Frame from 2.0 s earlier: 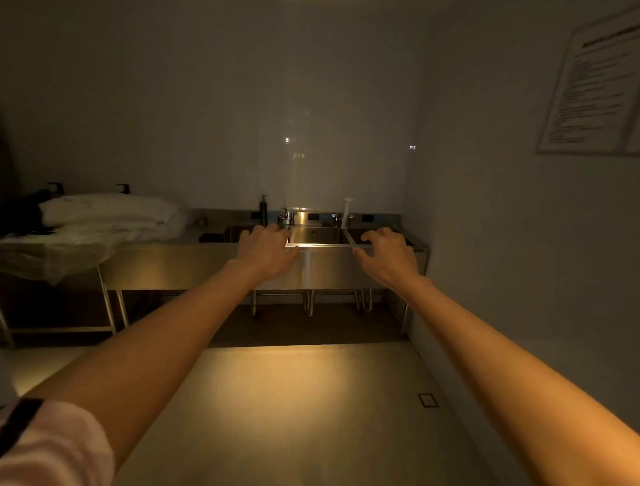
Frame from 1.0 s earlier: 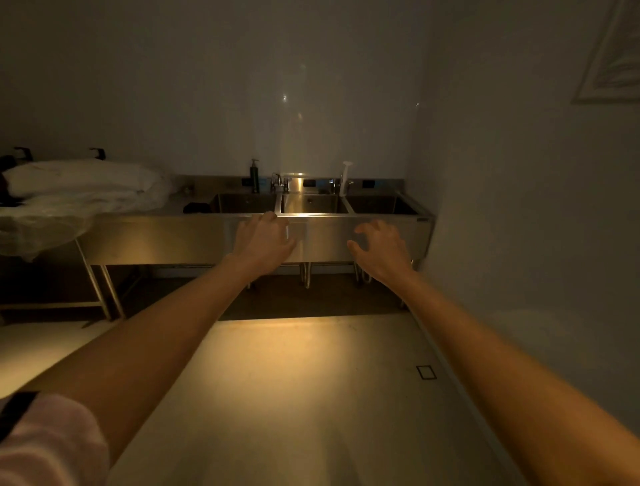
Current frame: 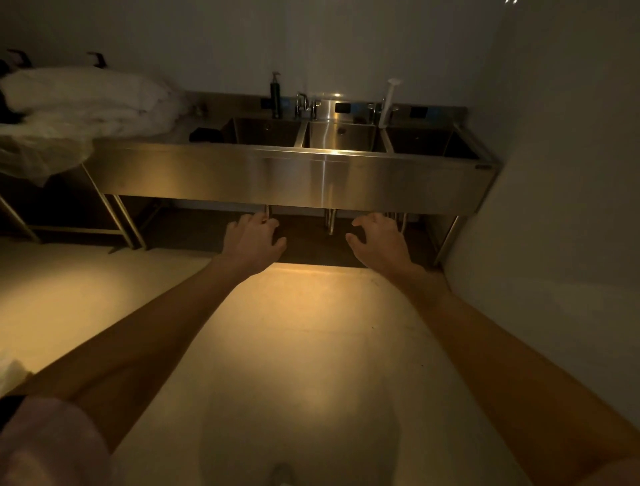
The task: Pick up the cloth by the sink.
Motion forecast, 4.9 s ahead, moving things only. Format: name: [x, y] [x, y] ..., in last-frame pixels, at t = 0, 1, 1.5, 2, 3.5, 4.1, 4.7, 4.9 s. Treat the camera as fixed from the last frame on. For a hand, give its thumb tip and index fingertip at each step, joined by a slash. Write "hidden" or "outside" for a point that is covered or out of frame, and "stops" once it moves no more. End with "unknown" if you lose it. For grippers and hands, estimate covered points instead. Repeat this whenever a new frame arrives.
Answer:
left hand: [284, 236]/[276, 218] [254, 204]/[249, 196] [267, 180]/[260, 173] [241, 167]/[236, 162] [211, 130]/[207, 129] [193, 120]/[191, 119] stops
right hand: [348, 233]/[354, 220] [301, 207]/[305, 202] [305, 179]/[307, 175] [271, 165]/[274, 164] [241, 131]/[243, 131] [217, 123]/[220, 122] [202, 131]/[208, 124] [201, 135]/[207, 131]

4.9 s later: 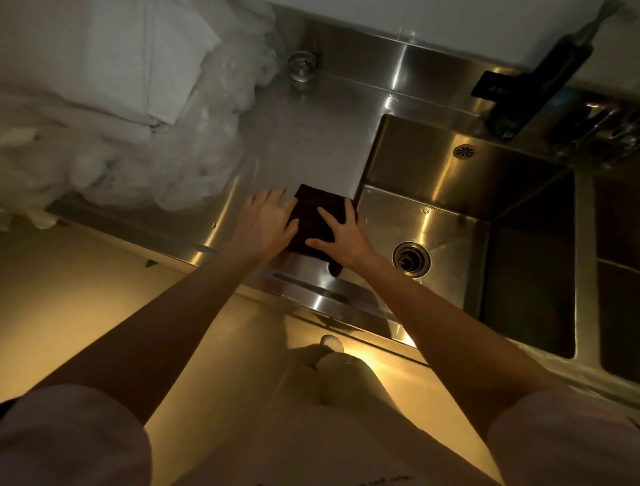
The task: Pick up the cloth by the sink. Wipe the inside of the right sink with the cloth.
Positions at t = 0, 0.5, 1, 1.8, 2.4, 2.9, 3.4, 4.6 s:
dark brown cloth: [319, 220] [317, 224] [333, 234] [474, 271] outside outside outside outside
left hand: [295, 218]/[293, 195] [298, 219]/[296, 196] [298, 213]/[301, 187] [429, 227]/[436, 193] outside outside outside outside
right hand: [308, 241]/[322, 207] [318, 236]/[325, 221] [337, 244]/[342, 224] [485, 276]/[509, 246] outside outside outside outside

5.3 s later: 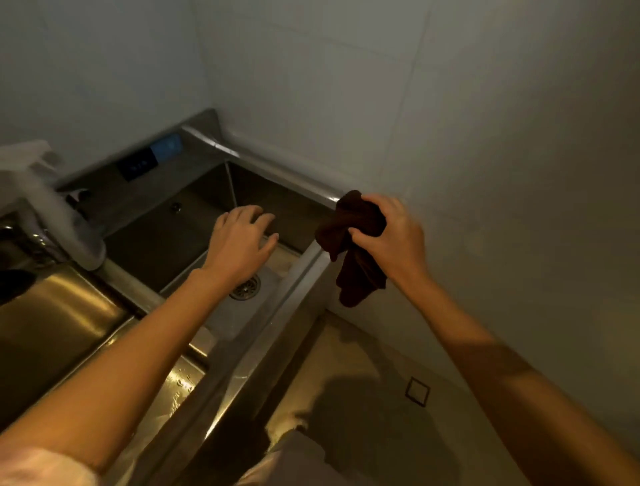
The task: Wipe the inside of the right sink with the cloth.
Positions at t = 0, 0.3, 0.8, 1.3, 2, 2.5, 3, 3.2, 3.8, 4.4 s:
dark brown cloth: [352, 243] [311, 198] [283, 171] [255, 195] [205, 227] [201, 244] [179, 254] [173, 265] [196, 285] [190, 290]
left hand: [275, 233]/[271, 211] [246, 210]/[240, 192] [230, 189]/[216, 174] [207, 230]/[188, 222] [166, 258]/[147, 252] [170, 275]/[154, 265] [165, 272]/[158, 276] stops
right hand: [351, 231]/[362, 198] [310, 182]/[316, 151] [276, 161]/[272, 134] [247, 186]/[235, 163] [200, 222]/[187, 203] [197, 240]/[187, 223] [177, 253]/[166, 238] [171, 261]/[162, 248] [202, 270]/[189, 258] [214, 300]/[192, 289]

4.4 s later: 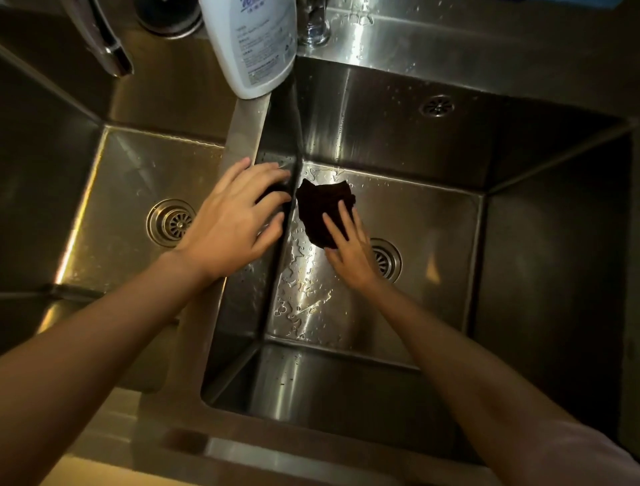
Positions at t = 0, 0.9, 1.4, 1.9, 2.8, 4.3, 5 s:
dark brown cloth: [326, 210] [338, 196] [343, 220] [330, 220] [326, 232] [352, 222] [364, 215]
left hand: [280, 210]/[282, 196] [284, 215]/[285, 208] [283, 214]/[285, 211] [283, 214]/[286, 212] [286, 212]/[296, 196] [284, 210]/[289, 204] [281, 212]/[285, 206]
right hand: [328, 250]/[328, 214] [320, 201]/[323, 181] [329, 228]/[330, 209] [316, 235]/[313, 214] [316, 242]/[311, 224] [340, 227]/[341, 211] [351, 219]/[353, 204]

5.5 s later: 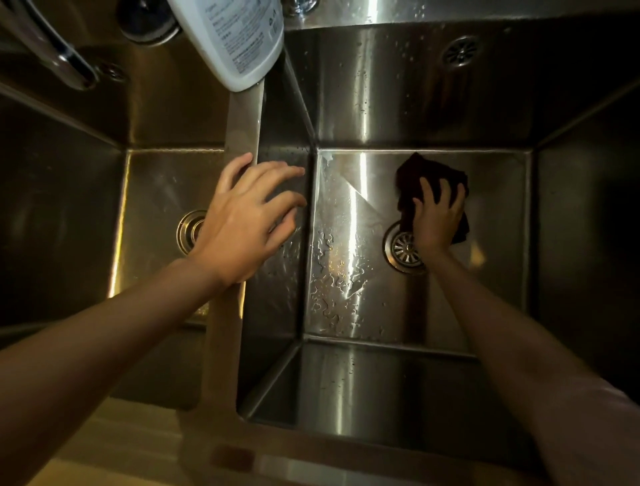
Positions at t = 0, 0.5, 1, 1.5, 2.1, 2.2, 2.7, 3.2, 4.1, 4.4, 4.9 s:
dark brown cloth: [432, 196] [440, 186] [426, 189] [466, 207] [487, 192] [483, 205] [488, 185] [477, 195] [492, 183] [492, 218] [479, 182]
right hand: [419, 200]/[426, 183] [431, 185]/[435, 167] [414, 192]/[416, 175] [450, 206]/[461, 191] [474, 193]/[483, 176] [466, 204]/[479, 189] [488, 185]/[493, 164] [466, 202]/[467, 180] [501, 183]/[496, 162] [485, 222]/[496, 205] [492, 190]/[481, 164]

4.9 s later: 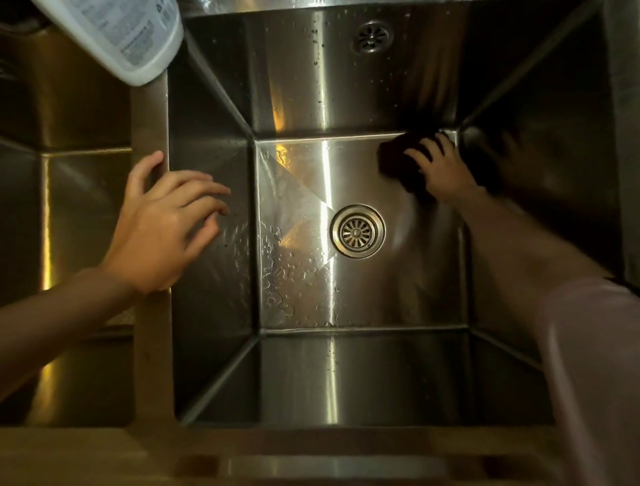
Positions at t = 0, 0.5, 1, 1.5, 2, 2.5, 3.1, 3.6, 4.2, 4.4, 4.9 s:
dark brown cloth: [415, 164] [423, 187] [321, 169] [293, 220] [290, 224] [313, 246] [317, 276] [286, 262] [299, 265] [290, 286] [338, 261]
right hand: [427, 171]/[416, 147] [403, 192]/[421, 170] [308, 172]/[311, 150] [290, 238]/[278, 218] [283, 244]/[269, 222] [324, 260]/[304, 248] [337, 295]/[310, 285] [295, 297]/[278, 281] [299, 286]/[290, 277] [287, 316]/[279, 306] [345, 280]/[337, 274]

